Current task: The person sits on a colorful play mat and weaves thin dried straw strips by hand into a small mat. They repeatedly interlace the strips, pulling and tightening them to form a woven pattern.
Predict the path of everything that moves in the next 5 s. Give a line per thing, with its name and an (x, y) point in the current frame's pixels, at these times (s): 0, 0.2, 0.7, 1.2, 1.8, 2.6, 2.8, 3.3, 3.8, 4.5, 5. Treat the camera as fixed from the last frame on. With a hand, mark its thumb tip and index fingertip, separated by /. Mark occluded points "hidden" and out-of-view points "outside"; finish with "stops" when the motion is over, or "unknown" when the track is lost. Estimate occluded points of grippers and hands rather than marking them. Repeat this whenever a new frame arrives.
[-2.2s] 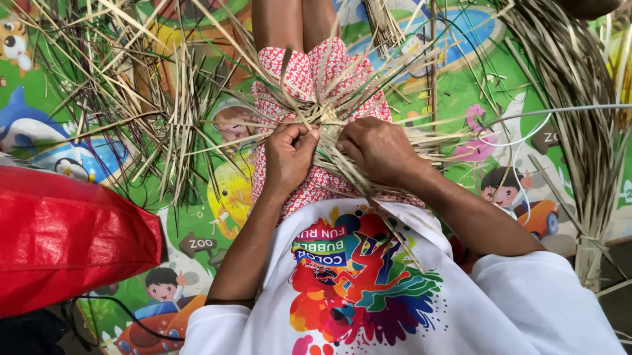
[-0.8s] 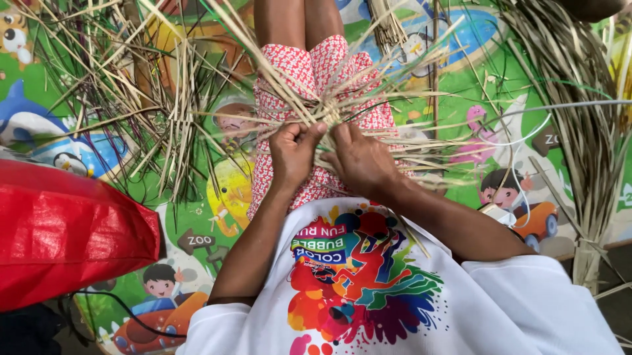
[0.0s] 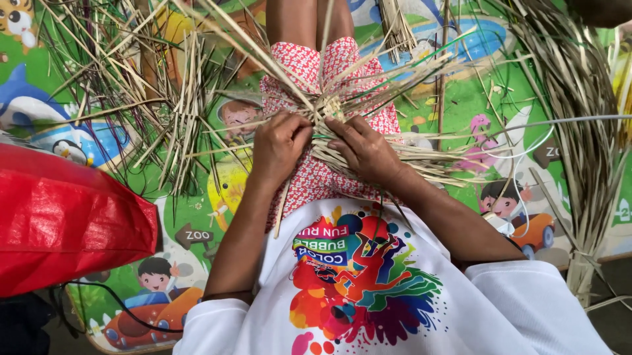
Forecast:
partly woven straw mat: (328, 109) (325, 109) (325, 108) (322, 109) (323, 111) (327, 103) (333, 100) (330, 96) (328, 98) (331, 101) (342, 95)
left hand: (308, 129)/(309, 126) (310, 134)/(298, 135) (308, 127)/(305, 122) (313, 131)/(314, 131) (311, 131)/(312, 130) (332, 106)/(329, 118) (334, 109)/(330, 118) (339, 115)/(332, 123) (339, 120)/(336, 125) (347, 117)/(337, 123) (329, 105)/(310, 110)
right hand: (329, 143)/(325, 120) (329, 143)/(325, 122) (323, 141)/(318, 121) (305, 129)/(309, 120) (326, 143)/(327, 143) (348, 166)/(343, 160) (374, 191)/(373, 183) (342, 119)/(344, 112) (335, 114)/(343, 111) (345, 115)/(339, 112) (280, 150)/(275, 145)

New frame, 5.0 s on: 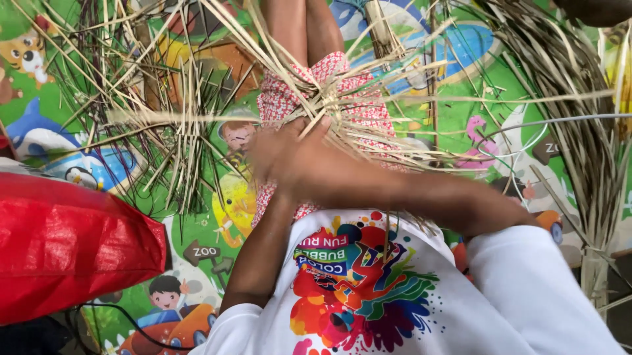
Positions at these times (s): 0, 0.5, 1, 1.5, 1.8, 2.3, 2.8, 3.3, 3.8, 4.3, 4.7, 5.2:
partly woven straw mat: (330, 105) (325, 97) (326, 99) (328, 100) (322, 106) (322, 113) (324, 111) (333, 112) (337, 112) stops
left hand: (320, 115)/(303, 121) (323, 142)/(314, 140) (307, 121)/(306, 115) (310, 123)/(312, 120) (314, 134)/(312, 133) (318, 137)/(319, 135) (319, 133)/(324, 130) (322, 131)/(323, 127) (327, 127)/(328, 126) (324, 122)/(329, 122) (327, 125)/(331, 123) (332, 131)/(335, 128)
right hand: (270, 161)/(264, 157) (327, 117)/(334, 109) (331, 115)/(338, 111) (329, 126)/(334, 120) (314, 124)/(322, 120) (321, 103)/(328, 102) (316, 112)/(319, 109) (327, 173)/(338, 173) (341, 172)/(354, 178) (348, 145)/(349, 144) (342, 134)/(341, 143) (343, 143)/(345, 150)

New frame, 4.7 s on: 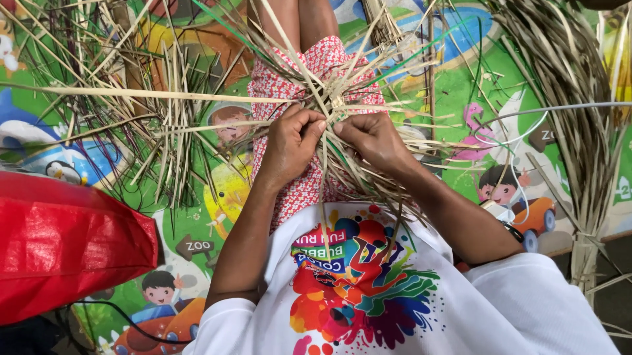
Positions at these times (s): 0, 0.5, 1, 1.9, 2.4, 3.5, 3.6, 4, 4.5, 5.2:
partly woven straw mat: (335, 108) (335, 107) (334, 105) (334, 107) (335, 105) (332, 100) (330, 99) (332, 100) (329, 95) (324, 97)
left hand: (322, 120)/(326, 118) (327, 126)/(330, 123) (327, 118)/(319, 133) (324, 114)/(324, 126) (330, 117)/(332, 121) (334, 97)/(315, 118) (327, 95)/(312, 112) (325, 94)/(314, 112) (310, 99)/(316, 109) (308, 109)/(309, 101)
right hand: (337, 129)/(336, 138) (338, 138)/(340, 145) (342, 44)/(326, 53) (343, 132)/(343, 133) (341, 128)/(347, 134) (341, 160)/(350, 151) (365, 155)/(365, 153) (322, 144)/(353, 129) (326, 128)/(342, 117) (320, 129)/(337, 121)

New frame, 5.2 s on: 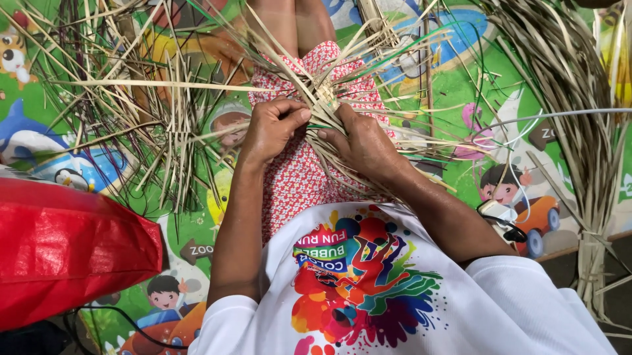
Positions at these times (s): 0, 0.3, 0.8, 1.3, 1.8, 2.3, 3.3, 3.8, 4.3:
partly woven straw mat: (324, 101) (323, 99) (322, 99) (324, 98) (318, 101) (322, 100) (319, 107) (315, 109) (317, 111)
left hand: (308, 113)/(309, 105) (307, 116)/(314, 108) (307, 116)/(309, 119) (315, 110)/(307, 106) (311, 113)/(309, 109) (306, 113)/(304, 102) (332, 122)/(321, 135) (335, 123)/(323, 130) (323, 124)/(310, 115)
right hand: (321, 132)/(337, 124) (328, 121)/(337, 125) (330, 114)/(337, 124) (329, 113)/(341, 106) (306, 105)/(310, 97) (331, 137)/(335, 136) (327, 103)/(325, 104) (318, 109)/(327, 114) (328, 121)/(308, 119)

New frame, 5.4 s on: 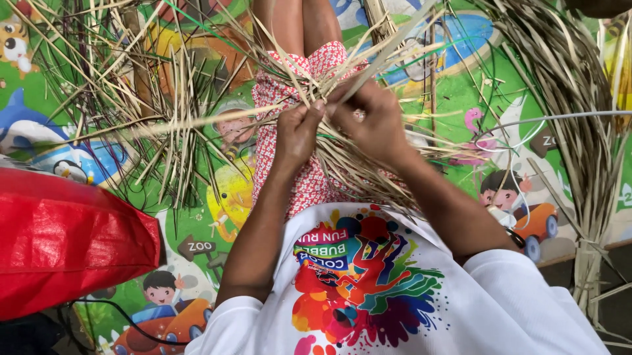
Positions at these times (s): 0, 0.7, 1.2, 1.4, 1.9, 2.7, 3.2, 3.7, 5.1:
partly woven straw mat: (321, 105) (314, 106) (312, 109) (313, 109) (313, 110) (332, 113) (334, 115) (325, 112) (333, 113)
left hand: (322, 102)/(320, 133) (299, 121)/(295, 121) (295, 121)/(291, 120) (298, 126)/(296, 124) (314, 131)/(318, 132) (319, 123)/(321, 120) (337, 135)/(342, 136) (324, 125)/(322, 123) (325, 126)/(324, 140)
right hand: (326, 110)/(329, 98) (308, 132)/(315, 124) (313, 134)/(319, 133) (314, 133)/(318, 135) (310, 125)/(312, 106) (345, 137)/(345, 143) (338, 125)/(345, 142) (324, 118)/(320, 100) (342, 113)/(350, 119)

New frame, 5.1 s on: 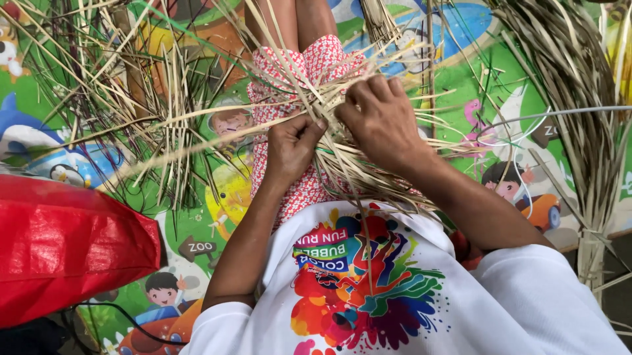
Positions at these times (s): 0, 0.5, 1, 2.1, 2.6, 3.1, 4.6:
partly woven straw mat: (330, 110) (332, 125) (325, 122) (320, 116) (321, 115) (314, 110) (322, 104)
left hand: (322, 124)/(321, 138) (330, 122)/(319, 139) (314, 107)/(307, 118) (296, 121)/(288, 128) (307, 123)/(302, 119) (305, 123)/(302, 118) (332, 108)/(317, 124)
right hand: (339, 110)/(348, 116) (323, 156)/(353, 148) (327, 149)/(334, 157) (322, 141)/(344, 151) (324, 139)/(347, 149) (305, 125)/(303, 120) (359, 121)/(357, 113)

